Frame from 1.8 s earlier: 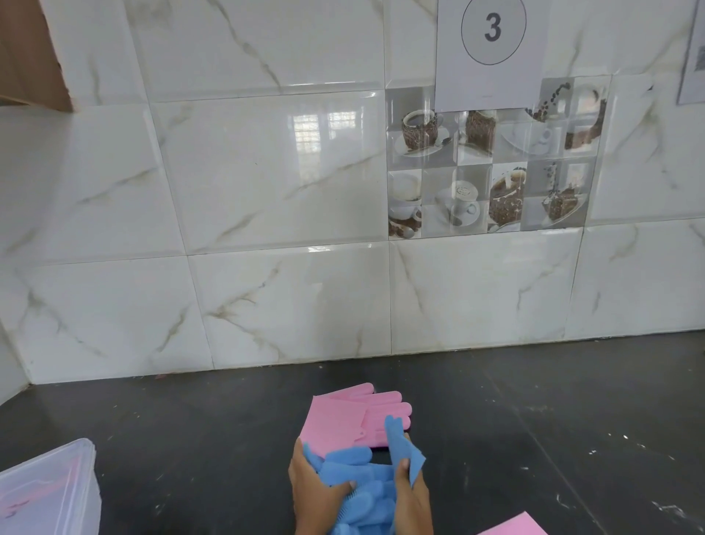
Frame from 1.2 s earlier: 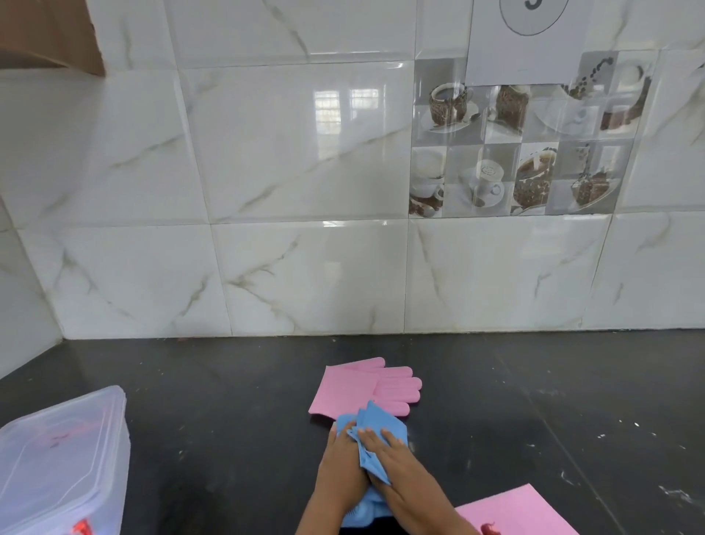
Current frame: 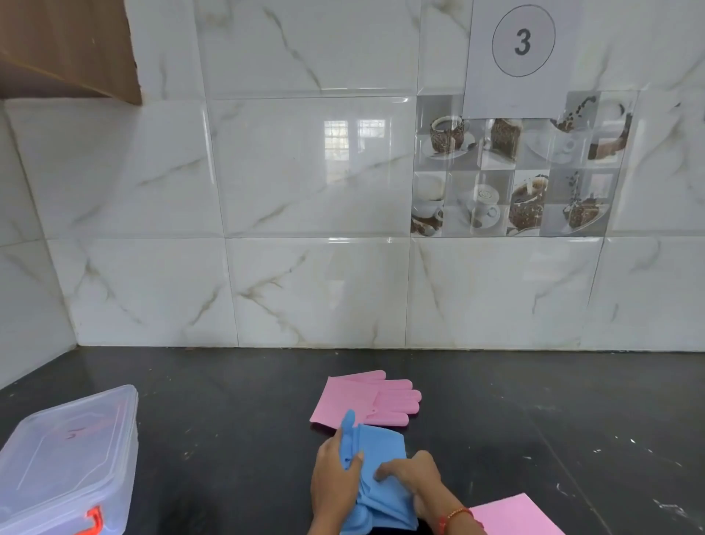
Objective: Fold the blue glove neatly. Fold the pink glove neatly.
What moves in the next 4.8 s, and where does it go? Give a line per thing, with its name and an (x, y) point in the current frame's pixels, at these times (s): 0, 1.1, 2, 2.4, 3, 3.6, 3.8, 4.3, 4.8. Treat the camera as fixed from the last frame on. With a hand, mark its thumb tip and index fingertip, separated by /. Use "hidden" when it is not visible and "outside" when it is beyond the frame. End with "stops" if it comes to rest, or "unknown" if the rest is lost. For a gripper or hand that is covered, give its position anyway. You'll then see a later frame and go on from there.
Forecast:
blue rubber gloves: (377, 474) (330, 466) hidden hidden (259, 481) stops
pink rubber glove: (515, 518) (515, 518) (515, 518) (515, 518) (515, 518) outside outside outside outside
left hand: (360, 451)/(349, 416) (289, 499)/(302, 490) unknown
right hand: (371, 477)/(395, 469) (314, 534)/(316, 488) unknown

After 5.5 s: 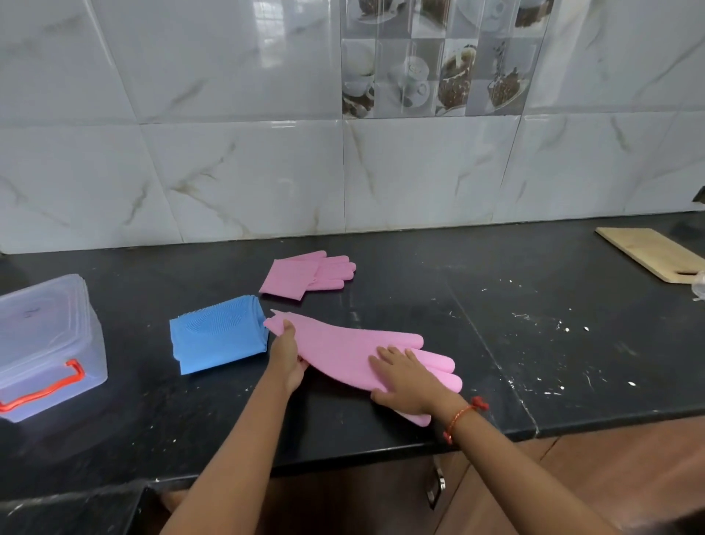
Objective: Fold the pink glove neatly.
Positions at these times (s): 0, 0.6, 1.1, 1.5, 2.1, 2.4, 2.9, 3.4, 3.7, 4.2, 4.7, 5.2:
pink rubber glove: (306, 274) (306, 274) (306, 274) (299, 263) (291, 199) (328, 260) (346, 303) (379, 308) (379, 270) (390, 277) (423, 295) (392, 318)
pink rubber glove: (358, 355) (349, 356) (325, 345) (343, 348) (370, 354) stops
left hand: (292, 321)/(298, 326) (296, 322)/(277, 321) (289, 321)/(286, 316) (290, 318)/(291, 316) (293, 277)/(303, 283) (317, 301)/(345, 317) (296, 352)/(325, 371) (320, 347)/(330, 360) (308, 318)/(315, 317) (283, 273)/(318, 309) (340, 335)/(343, 343) (310, 271)/(353, 298)
right hand: (372, 391)/(369, 351) (331, 312)/(326, 299) (293, 300)/(284, 295) (288, 232)/(282, 234) (313, 86)/(296, 92) (330, 136)/(316, 135) (393, 227)/(391, 225) (427, 228)/(407, 229) (441, 204)/(413, 198) (464, 209)/(442, 199) (470, 207)/(444, 207) (333, 273)/(341, 279)

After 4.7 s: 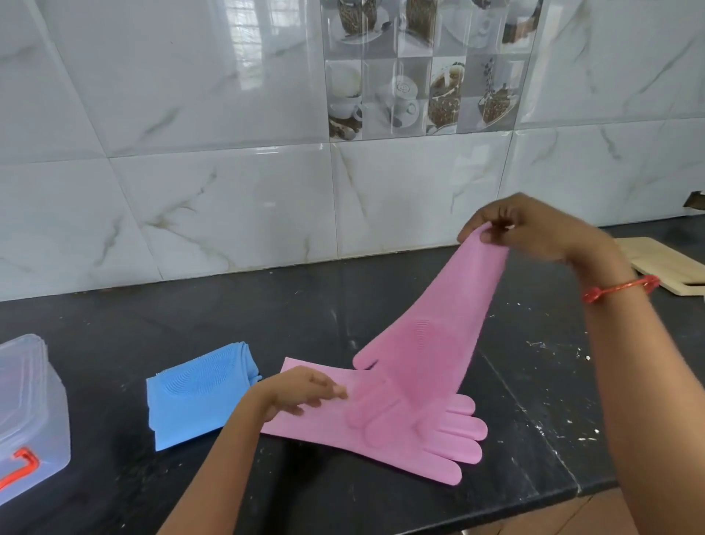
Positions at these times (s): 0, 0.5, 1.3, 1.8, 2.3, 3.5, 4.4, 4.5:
pink rubber glove: (435, 336) (404, 366) (386, 387) (370, 423) (377, 416) stops
pink rubber glove: (369, 436) (369, 436) (369, 436) (369, 436) (369, 436) (389, 437) stops
left hand: (345, 388)/(348, 396) (306, 315)/(356, 341) (306, 382)/(299, 376) (280, 381)/(275, 374) (284, 377)/(276, 370) (283, 383)/(268, 380) (278, 391)/(270, 397) (272, 391)/(267, 402)
right hand: (484, 238)/(455, 240) (333, 319)/(344, 328) (454, 376)/(478, 377) (455, 434)/(472, 436) (465, 408)/(476, 409) (447, 393)/(462, 393) (451, 411)/(457, 411) (444, 420)/(458, 399)

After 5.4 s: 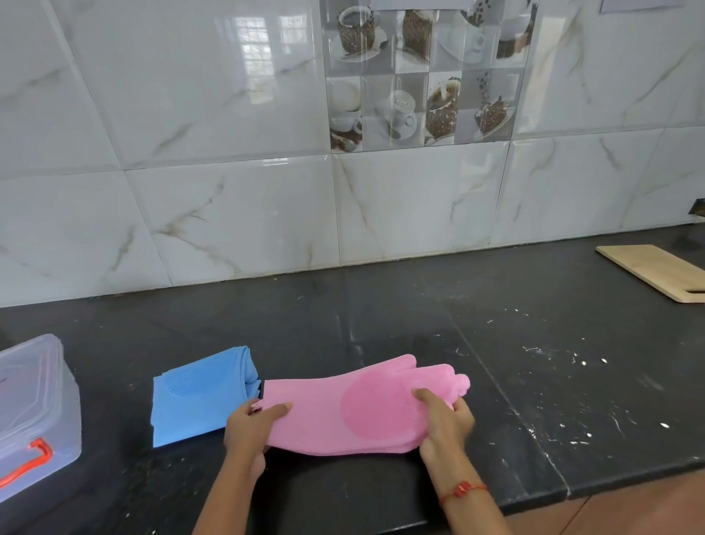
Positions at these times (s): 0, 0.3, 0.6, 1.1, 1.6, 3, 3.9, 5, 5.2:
pink rubber glove: (361, 408) (349, 401) (320, 402) (318, 403) (316, 402) (385, 382) (337, 380) (341, 398) (339, 398)
pink rubber glove: (361, 419) (349, 412) (337, 394) (335, 395) (332, 390) (385, 395) (337, 381) (342, 399) (340, 399)
left hand: (291, 410)/(263, 406) (281, 410)/(270, 401) (275, 409)/(271, 396) (277, 400)/(274, 389) (274, 406)/(270, 392) (362, 358)/(361, 349) (306, 362)/(329, 382) (325, 373)/(294, 371) (321, 370)/(282, 361)
right hand: (409, 392)/(424, 393) (403, 373)/(413, 368) (343, 412)/(322, 400) (348, 412)/(331, 368) (352, 387)/(333, 371) (408, 373)/(407, 363) (334, 436)/(313, 407) (339, 344)/(335, 349) (328, 354)/(357, 355)

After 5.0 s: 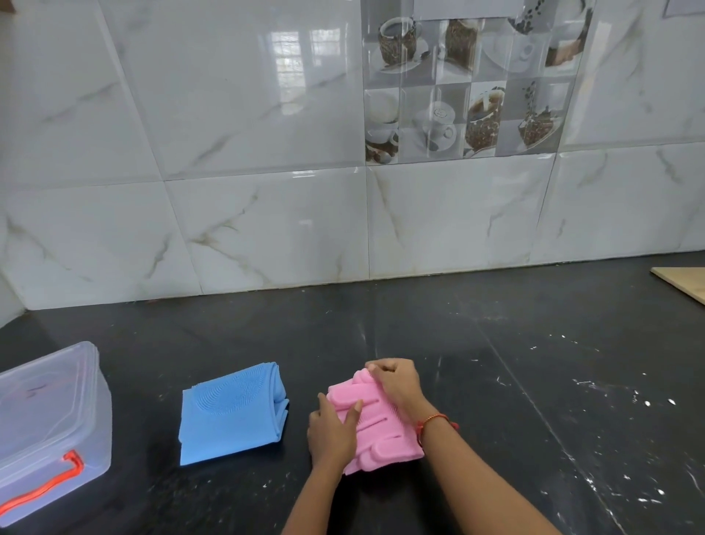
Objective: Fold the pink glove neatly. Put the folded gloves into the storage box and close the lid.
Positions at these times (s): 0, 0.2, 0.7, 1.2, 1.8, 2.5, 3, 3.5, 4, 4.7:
blue rubber gloves: (231, 413) (231, 413) (231, 413) (231, 413) (281, 404) (296, 411) (268, 453) (268, 453) (274, 450) (244, 472)
pink rubber glove: (372, 425) (370, 424) (359, 429) (357, 422) (399, 414) (366, 365) (275, 405) (292, 410) (289, 406) (269, 422)
pink rubber glove: (372, 425) (370, 424) (359, 429) (357, 422) (399, 414) (366, 365) (275, 405) (292, 410) (289, 406) (269, 422)
left hand: (357, 397)/(323, 392) (353, 394)/(311, 381) (350, 395)/(311, 373) (198, 396)/(145, 411) (264, 386)/(254, 395) (276, 402)/(280, 405) (226, 388)/(254, 407) (251, 365)/(260, 378) (249, 380)/(245, 377) (225, 397)/(235, 412)
right hand: (371, 366)/(366, 371) (360, 376)/(389, 378) (360, 378)/(378, 390) (365, 373)/(379, 388) (393, 367)/(407, 384) (341, 321)/(349, 332) (227, 393)/(268, 379) (253, 364)/(261, 353) (302, 383)/(310, 397) (269, 410)/(295, 399)

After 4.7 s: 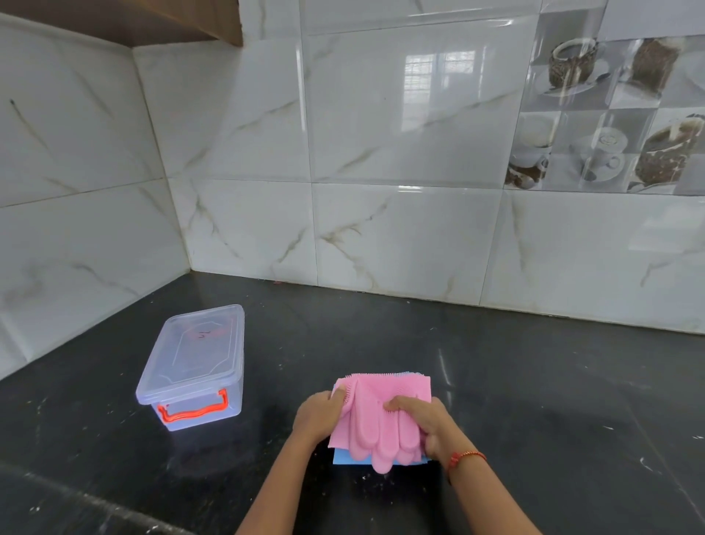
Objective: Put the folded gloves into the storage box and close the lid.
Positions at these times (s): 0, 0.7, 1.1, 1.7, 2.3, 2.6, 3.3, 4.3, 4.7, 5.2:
blue rubber gloves: (358, 458) (419, 470) stops
pink rubber glove: (380, 419) (376, 417) (388, 417) (413, 415) stops
pink rubber glove: (380, 419) (376, 417) (388, 417) (413, 415) stops
clear plastic storage box with red handles: (196, 364) (196, 364) (212, 362) (252, 357) (271, 367) (270, 365) (424, 278) (632, 452) (621, 450) (676, 463)
left hand: (339, 383)/(342, 400) (236, 379)/(207, 363) (242, 428)/(234, 393) (284, 406)/(274, 383) (251, 330)/(236, 328) (241, 319)/(232, 319) (370, 215)/(374, 220) (533, 384)/(526, 378) (499, 395)/(495, 389) (501, 432)/(506, 444)
right hand: (378, 408)/(397, 405) (378, 405)/(395, 402) (393, 410)/(404, 408) (420, 385)/(461, 374) (297, 356)/(300, 356) (293, 377)/(298, 374) (454, 302)/(458, 302) (687, 496)/(683, 492) (681, 484)/(694, 490) (521, 368)/(527, 351)

